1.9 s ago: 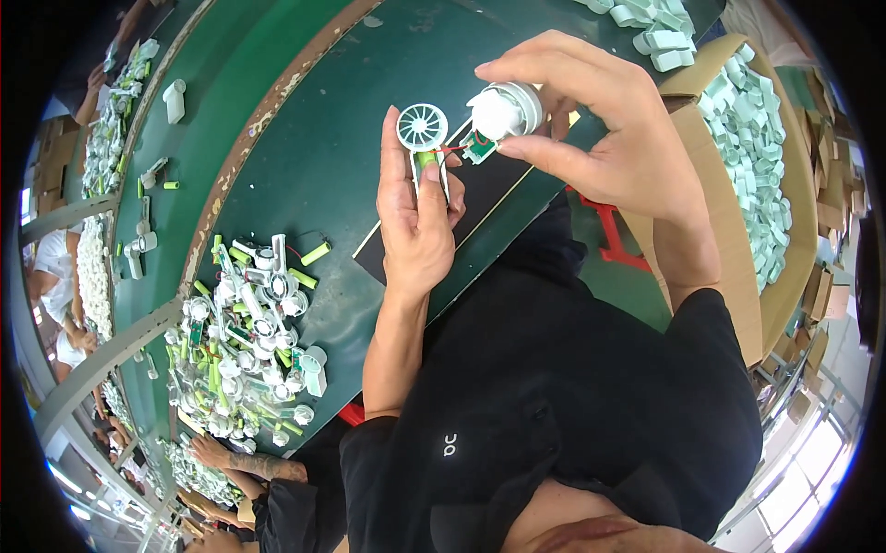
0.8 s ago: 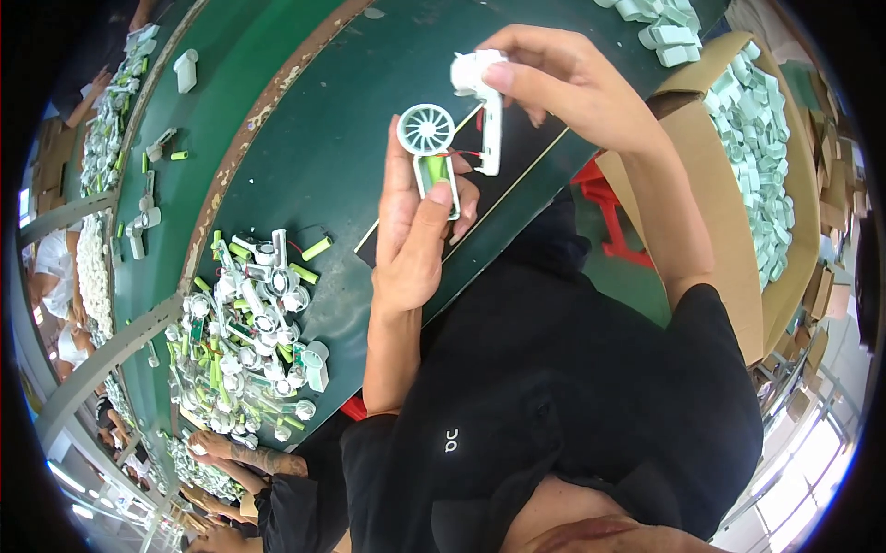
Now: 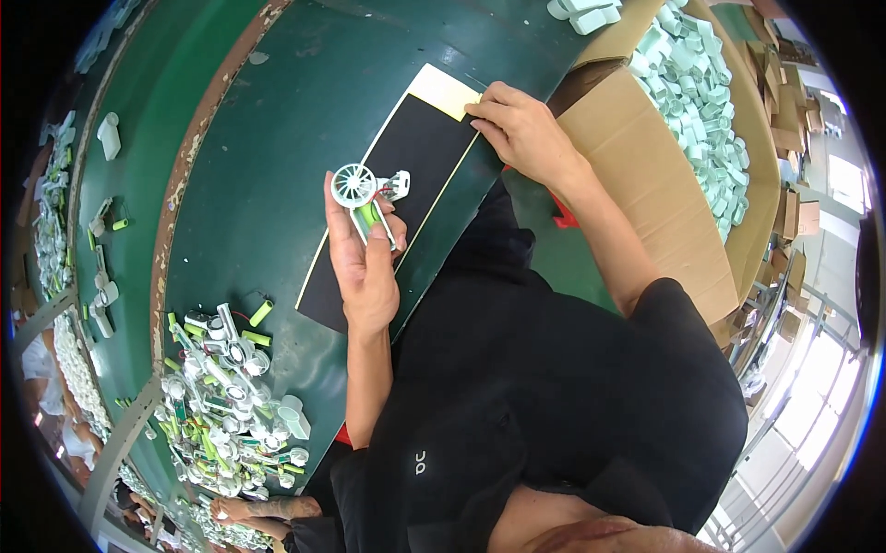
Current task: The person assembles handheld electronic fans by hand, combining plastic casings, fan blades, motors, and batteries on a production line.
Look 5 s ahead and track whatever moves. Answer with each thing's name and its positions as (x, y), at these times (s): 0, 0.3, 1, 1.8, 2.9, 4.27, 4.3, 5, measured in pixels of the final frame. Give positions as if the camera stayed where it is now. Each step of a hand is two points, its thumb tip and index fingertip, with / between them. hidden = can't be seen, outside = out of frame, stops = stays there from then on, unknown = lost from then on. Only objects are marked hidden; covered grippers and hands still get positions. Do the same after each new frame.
mint fan casing with grille: (361, 202) (375, 211) (376, 200) (365, 195) (367, 187) (355, 195) (353, 196) (344, 218)
small black foam pad: (471, 119) (477, 122) (453, 212) (396, 228) (395, 207) (364, 213) (363, 213) (352, 237)
left hand: (381, 221)/(333, 172) (396, 226)/(336, 183) (395, 223)/(332, 175) (403, 233)/(321, 184) (396, 222)/(323, 176) (371, 220)/(318, 173) (371, 222)/(318, 175) (354, 229)/(332, 193)
right hand: (478, 121)/(468, 106) (478, 123)/(482, 114) (469, 210)/(470, 199) (411, 199)/(416, 196) (412, 194)/(401, 185) (394, 151)/(436, 41) (405, 139)/(469, 16) (411, 184)/(392, 149)

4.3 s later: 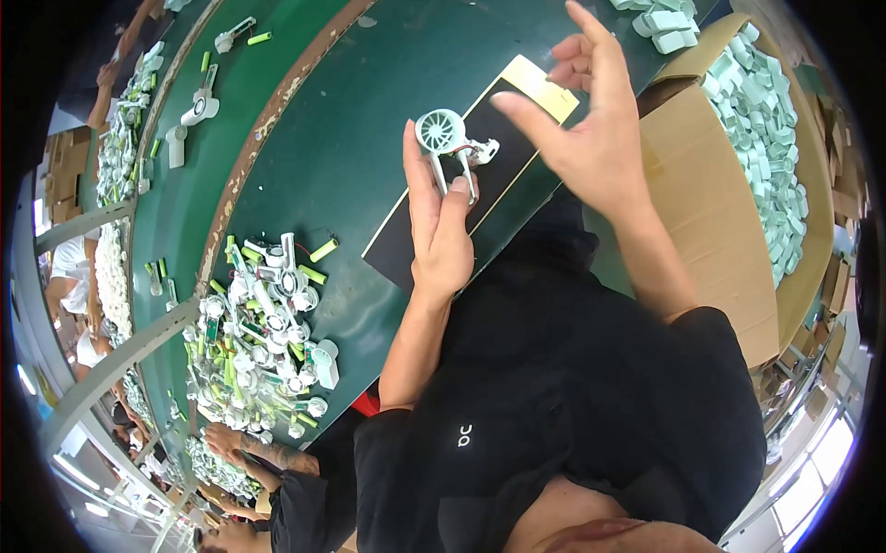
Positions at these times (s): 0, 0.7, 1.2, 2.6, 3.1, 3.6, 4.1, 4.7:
mint fan casing with grille: (446, 149) (436, 162) (448, 154) (436, 147) (447, 142) (467, 150) (495, 158) (484, 156)
fan motor assembly with green battery: (480, 152) (485, 155) (493, 159) (480, 151) (482, 148) (496, 159) (513, 169) (408, 137)
small black foam pad: (451, 167) (439, 182) (458, 175) hidden hidden hidden hidden hidden
left hand: (458, 175)/(416, 125) (444, 172)/(429, 140) (449, 180)/(452, 127) (456, 164)/(422, 116) (461, 159)/(427, 112) (482, 171)/(451, 113) (521, 202)/(475, 146) (511, 190)/(496, 152)
right hand: (506, 102)/(570, 10) (502, 147)/(489, 115) (509, 164)/(495, 119) (490, 147)/(480, 117) (488, 140)/(475, 108) (492, 138)/(482, 101) (507, 71)/(501, 116) (441, 117)/(475, 132)

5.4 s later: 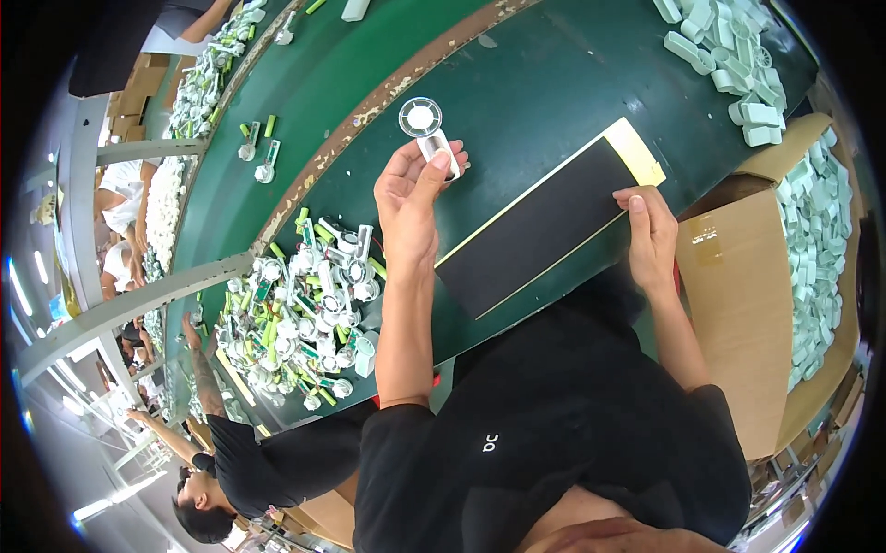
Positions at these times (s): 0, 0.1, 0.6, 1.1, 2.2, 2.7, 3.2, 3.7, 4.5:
mint fan casing with grille: (429, 135) (421, 124) (280, 61) hidden hidden hidden hidden hidden hidden
fan motor assembly with green battery: (429, 134) (421, 122) (283, 60) hidden hidden hidden hidden hidden hidden
mint fan casing with grille: hidden hidden hidden hidden hidden (692, 55) (539, 13) (468, 190) (572, 212)
fan motor assembly with green battery: (361, 256) (361, 256) (361, 256) (361, 256) (431, 232) (548, 199) (590, 174) (612, 172) (607, 190)
left hand: (445, 151)/(443, 136) (433, 138)/(430, 127) (303, 57)/(284, 78) (317, 207)/(314, 202) (385, 251)/(377, 225) (679, 58)/(684, 24) (546, 17)/(515, 5) (438, 176)/(476, 169) (548, 201)/(587, 181)
right hand: (633, 194)/(622, 198) (631, 195)/(621, 196) (611, 212)/(613, 202) (576, 208)/(570, 196) (448, 258)/(432, 216) (547, 216)/(552, 186) (599, 195)/(604, 165) (629, 177)/(622, 152) (628, 176)/(605, 175)

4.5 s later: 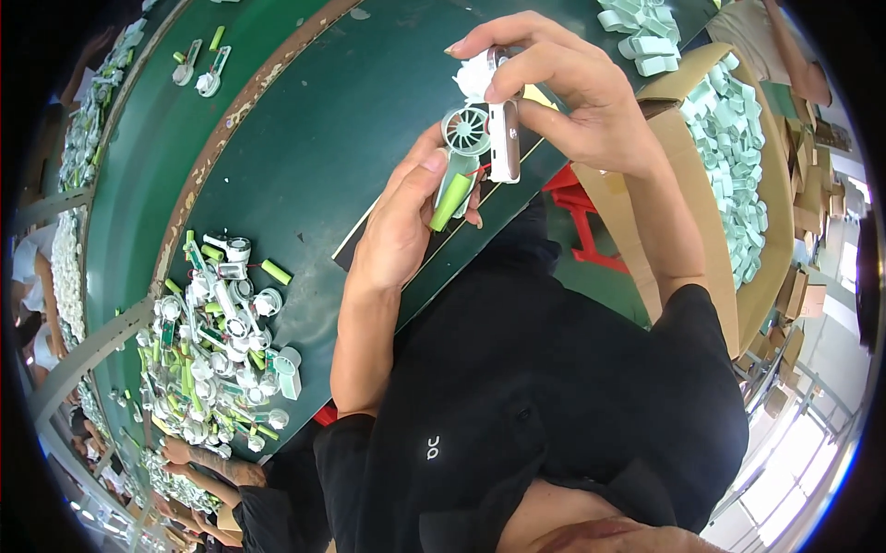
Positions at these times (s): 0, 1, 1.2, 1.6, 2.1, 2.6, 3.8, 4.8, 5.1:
mint fan casing with grille: (462, 152) (442, 150) (447, 153) (438, 155) (440, 153) (384, 165) (426, 171) (421, 156) (414, 150)
fan motor assembly with green battery: (498, 111) (476, 102) (489, 88) (469, 96) (468, 94) (414, 125) (452, 146) hidden hidden
small black foam pad: hidden hidden hidden hidden hidden hidden (487, 179) (444, 192) (428, 186)
left hand: (434, 144)/(473, 123) (454, 174)/(447, 116) (453, 184)/(457, 125) (455, 182)/(454, 120) (456, 189)/(456, 138) (395, 185)/(396, 146) (438, 194)/(397, 144) (455, 202)/(394, 147) (436, 191)/(379, 145)
right hand: (518, 102)/(492, 99) (488, 73)/(467, 88) (489, 79)/(479, 79) (480, 72)/(456, 79) (485, 96)/(455, 73) (499, 106)/(501, 87) (504, 184)/(510, 172) (452, 173)/(461, 172) (429, 177)/(434, 176)

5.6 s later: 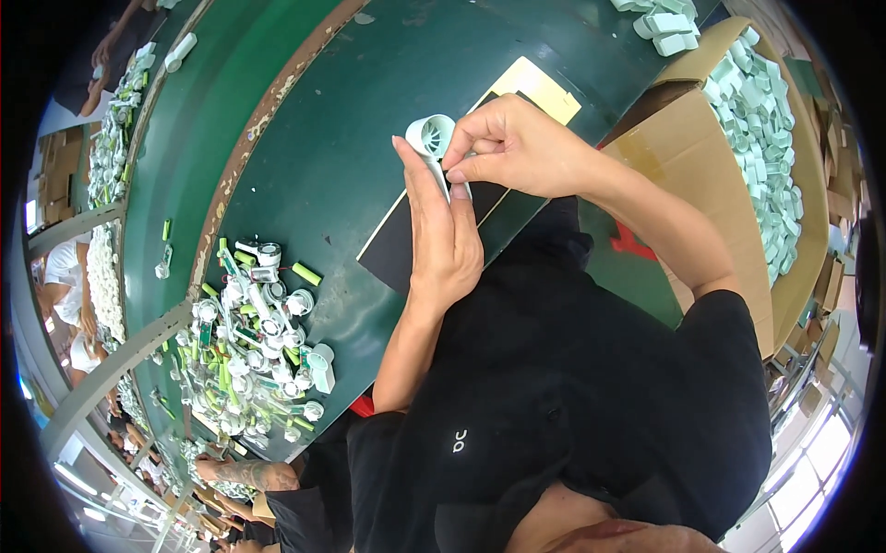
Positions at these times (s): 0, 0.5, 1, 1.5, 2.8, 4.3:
mint fan casing with grille: (433, 152) (418, 149) (435, 157) (432, 170) (443, 160) (391, 135)
fan motor assembly with green battery: hidden (451, 138) (474, 146) (475, 146) (479, 159) (382, 127)
small black foam pad: (451, 177) (434, 164) (440, 175) (436, 189) hidden hidden
left hand: (458, 187)/(397, 141) (438, 177)/(388, 127) (447, 181)/(400, 130) (441, 178)/(419, 137) (465, 179)/(413, 122) (389, 154)/(410, 134)
right hand: (462, 173)/(460, 173) (444, 162)/(445, 128) (494, 136)/(487, 92) (485, 125)/(460, 140) (492, 154)/(472, 116) (519, 119)/(517, 118)

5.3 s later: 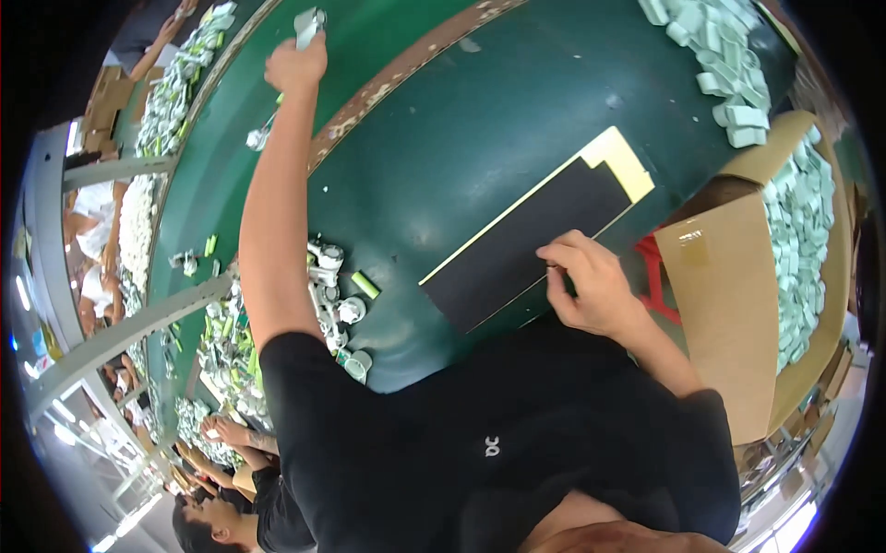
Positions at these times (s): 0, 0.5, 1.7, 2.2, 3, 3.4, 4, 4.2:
mint fan casing with grille: hidden hidden hidden (710, 86) (431, 167) (436, 152) (547, 241) (528, 244)
fan motor assembly with green battery: hidden hidden (581, 152) (581, 174) (576, 158) (598, 146) (594, 214) (581, 196)
left hand: (332, 30)/(301, 39) (241, 107)/(224, 90) (512, 16)/outside (707, 92)/(700, 67) (425, 179)/(395, 147) (452, 169)/(427, 157) (520, 240)/(564, 231) (504, 246)/(549, 232)
right hand: (552, 268)/(544, 252) (418, 268)/(404, 257) (589, 186)/(594, 150) (566, 181)/(591, 159) (588, 181)/(599, 155) (627, 159)/(620, 132) (614, 193)/(601, 192) (600, 181)/(582, 176)

